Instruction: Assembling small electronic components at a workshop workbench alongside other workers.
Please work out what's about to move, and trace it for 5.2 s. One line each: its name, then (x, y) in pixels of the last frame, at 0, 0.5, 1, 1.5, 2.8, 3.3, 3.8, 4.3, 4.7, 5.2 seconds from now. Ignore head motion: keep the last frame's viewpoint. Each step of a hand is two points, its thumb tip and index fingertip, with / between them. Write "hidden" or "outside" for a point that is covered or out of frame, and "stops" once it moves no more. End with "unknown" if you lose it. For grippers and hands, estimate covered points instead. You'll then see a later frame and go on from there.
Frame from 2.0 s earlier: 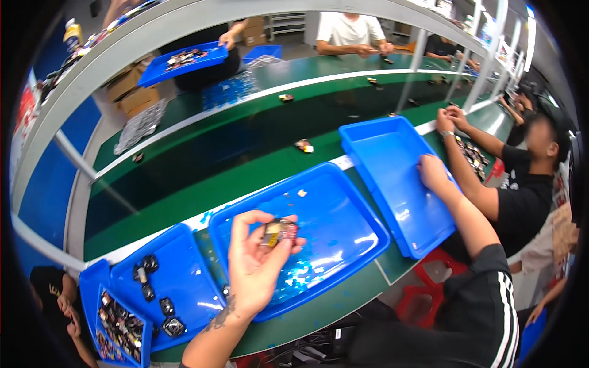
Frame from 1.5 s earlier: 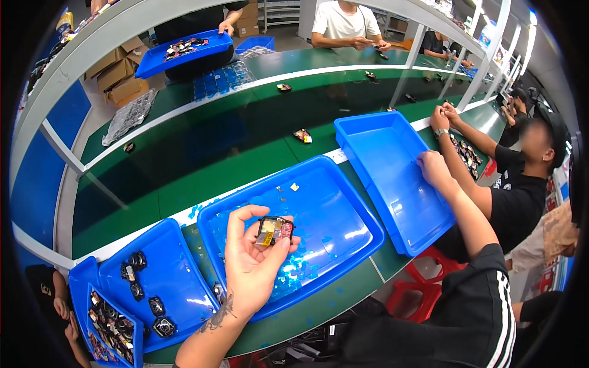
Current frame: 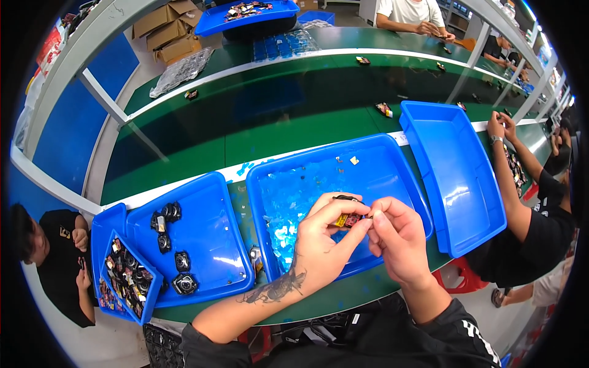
black watch module with red circuit board and yellow battery: (348, 213) (348, 213) (349, 213) (346, 220) (343, 217) (345, 217) (350, 220) (351, 220) (354, 217) (368, 212)
left hand: (366, 224)/(366, 211) (362, 225)/(363, 211) (362, 226)/(349, 203) (363, 223)/(365, 206) (362, 219)/(366, 203) (362, 221)/(367, 203) (365, 224)/(371, 209) (367, 226)/(374, 212) (368, 222)/(366, 193) (367, 218)/(346, 159)
right hand: (375, 212)/(369, 216) (374, 222)/(370, 217) (370, 209)/(371, 205) (372, 210)/(375, 205) (372, 213)/(377, 203) (371, 215)/(376, 207) (375, 219)/(379, 208) (383, 212)/(382, 207) (379, 212)/(381, 199) (379, 194)/(374, 184)

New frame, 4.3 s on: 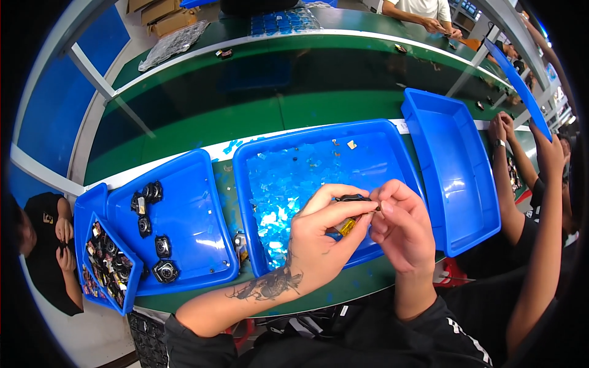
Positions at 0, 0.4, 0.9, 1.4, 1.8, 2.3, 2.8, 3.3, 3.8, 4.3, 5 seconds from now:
black watch module with red circuit board and yellow battery: (352, 213) (354, 209) (388, 191) (309, 100) (382, 97) stops
black watch module with red circuit board and yellow battery: (240, 245) (240, 245) (240, 245) (240, 245) (240, 245) (248, 244) (273, 259) (294, 270) (290, 267) (290, 250) (283, 248)
left hand: (364, 218)/(373, 204) (367, 214)/(366, 182) (368, 211)/(350, 142) (244, 276)/(237, 237) (237, 279)/(223, 244) (236, 279)/(221, 247) (222, 278)/(206, 251) (260, 279)/(267, 260) (264, 276)/(253, 238) (277, 257)/(279, 236) (282, 261)/(261, 232)
right hand: (384, 205)/(382, 198) (379, 204)/(382, 190) (379, 184)/(375, 173) (315, 93)/(314, 94) (253, 218)/(241, 186) (258, 252)/(244, 227) (291, 274)/(270, 242) (307, 288)/(296, 242) (300, 282)/(296, 242) (312, 270)/(299, 260) (303, 267)/(296, 246)

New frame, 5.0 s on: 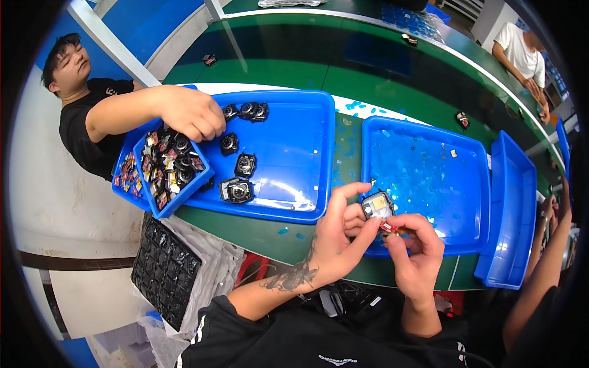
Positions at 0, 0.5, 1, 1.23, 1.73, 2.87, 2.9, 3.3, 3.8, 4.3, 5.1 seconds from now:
black watch module with red circuit board and yellow battery: (379, 211) (379, 210) (377, 216) (377, 216) (382, 221) (407, 208) (406, 206) (421, 207) (460, 183) (466, 175) (428, 179)
left hand: (374, 222)/(367, 188) (370, 224)/(379, 198) (368, 227)/(375, 196) (370, 227)/(375, 190) (376, 246)/(382, 218) (412, 222)/(422, 198) (413, 220)/(424, 198) (428, 216)/(442, 201) (472, 195)/(480, 175) (477, 186)/(487, 166) (440, 185)/(443, 171)
right hand: (387, 236)/(391, 214) (396, 220)/(393, 213) (383, 219)/(394, 206) (386, 224)/(396, 207) (391, 224)/(397, 212) (427, 214)/(435, 211) (423, 212)/(433, 209) (441, 209)/(442, 204) (528, 239)/(531, 233) (522, 239)/(524, 231) (447, 206)/(448, 202)

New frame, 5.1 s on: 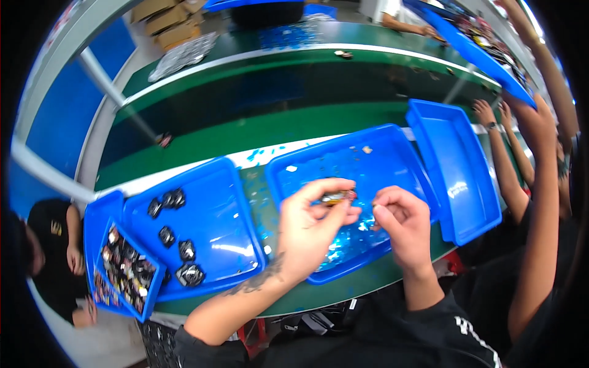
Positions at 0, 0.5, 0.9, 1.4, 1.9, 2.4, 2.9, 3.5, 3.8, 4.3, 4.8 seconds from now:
black watch module with red circuit board and yellow battery: (337, 197) (334, 216) (339, 217) (336, 217) (336, 218) (337, 217) (334, 219) (336, 221) stops
left hand: (347, 200)/(347, 184) (345, 225)/(347, 205) (346, 227)/(348, 206) (344, 229)/(347, 204) (344, 228)/(346, 206) (345, 228)/(348, 205) (344, 228)/(347, 211) (347, 230)/(350, 211) (347, 230)/(350, 210) stops
right hand: (370, 208)/(370, 204) (352, 218)/(355, 211) (354, 216)/(359, 209) (355, 213)/(358, 209) (357, 212)/(360, 208) (356, 213)/(359, 210) (355, 218)/(357, 213) (356, 219)/(357, 214) (354, 220)/(357, 216) stops

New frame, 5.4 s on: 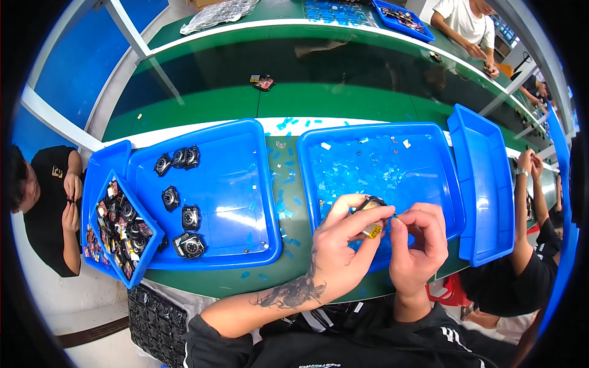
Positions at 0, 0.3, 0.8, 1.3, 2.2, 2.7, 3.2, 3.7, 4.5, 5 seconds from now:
black watch module with red circuit board and yellow battery: (373, 215) (375, 218) (374, 218) (375, 218) (374, 221) (373, 219) (370, 229) (374, 230) (375, 225) (378, 224)
left hand: (376, 230)/(388, 207) (376, 234)/(391, 209) (375, 232)/(389, 209) (379, 234)/(392, 210) (376, 235)/(392, 218) (379, 235)/(393, 219) (375, 238)/(392, 226) (376, 239)/(391, 226) (380, 240)/(379, 200) (381, 240)/(378, 201)
right hand: (395, 219)/(402, 217) (397, 217)/(404, 216) (397, 219)/(404, 218) (398, 219)/(405, 218) (395, 225)/(405, 220) (396, 231)/(399, 223) (392, 235)/(399, 227) (397, 230)/(400, 227) (395, 236)/(401, 225) (391, 234)/(401, 217)

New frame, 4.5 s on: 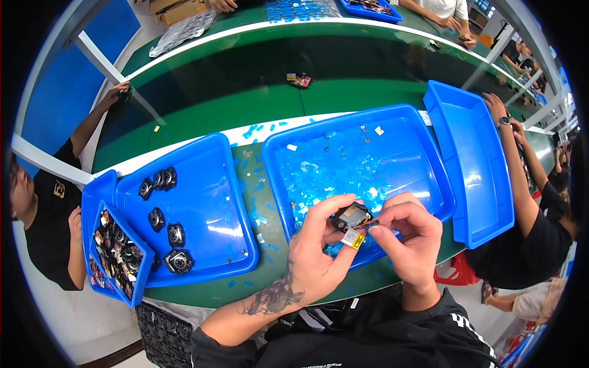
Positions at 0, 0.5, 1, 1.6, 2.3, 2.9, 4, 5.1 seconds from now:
black watch module with red circuit board and yellow battery: (352, 221) (356, 219) (344, 193) (255, 98) (302, 89) stops
left hand: (356, 237)/(345, 196) (358, 236)/(347, 197) (350, 219)/(315, 170) (354, 254)/(363, 265) (330, 283)/(334, 278) (330, 277)/(332, 269) (336, 278)/(339, 275) (315, 274)/(321, 269)
right hand: (372, 231)/(377, 219) (368, 229)/(376, 210) (354, 187)/(355, 157) (258, 107)/(264, 93) (256, 146)/(256, 146) (457, 235)/(462, 218) (453, 230)/(453, 226) (461, 224)/(467, 219)

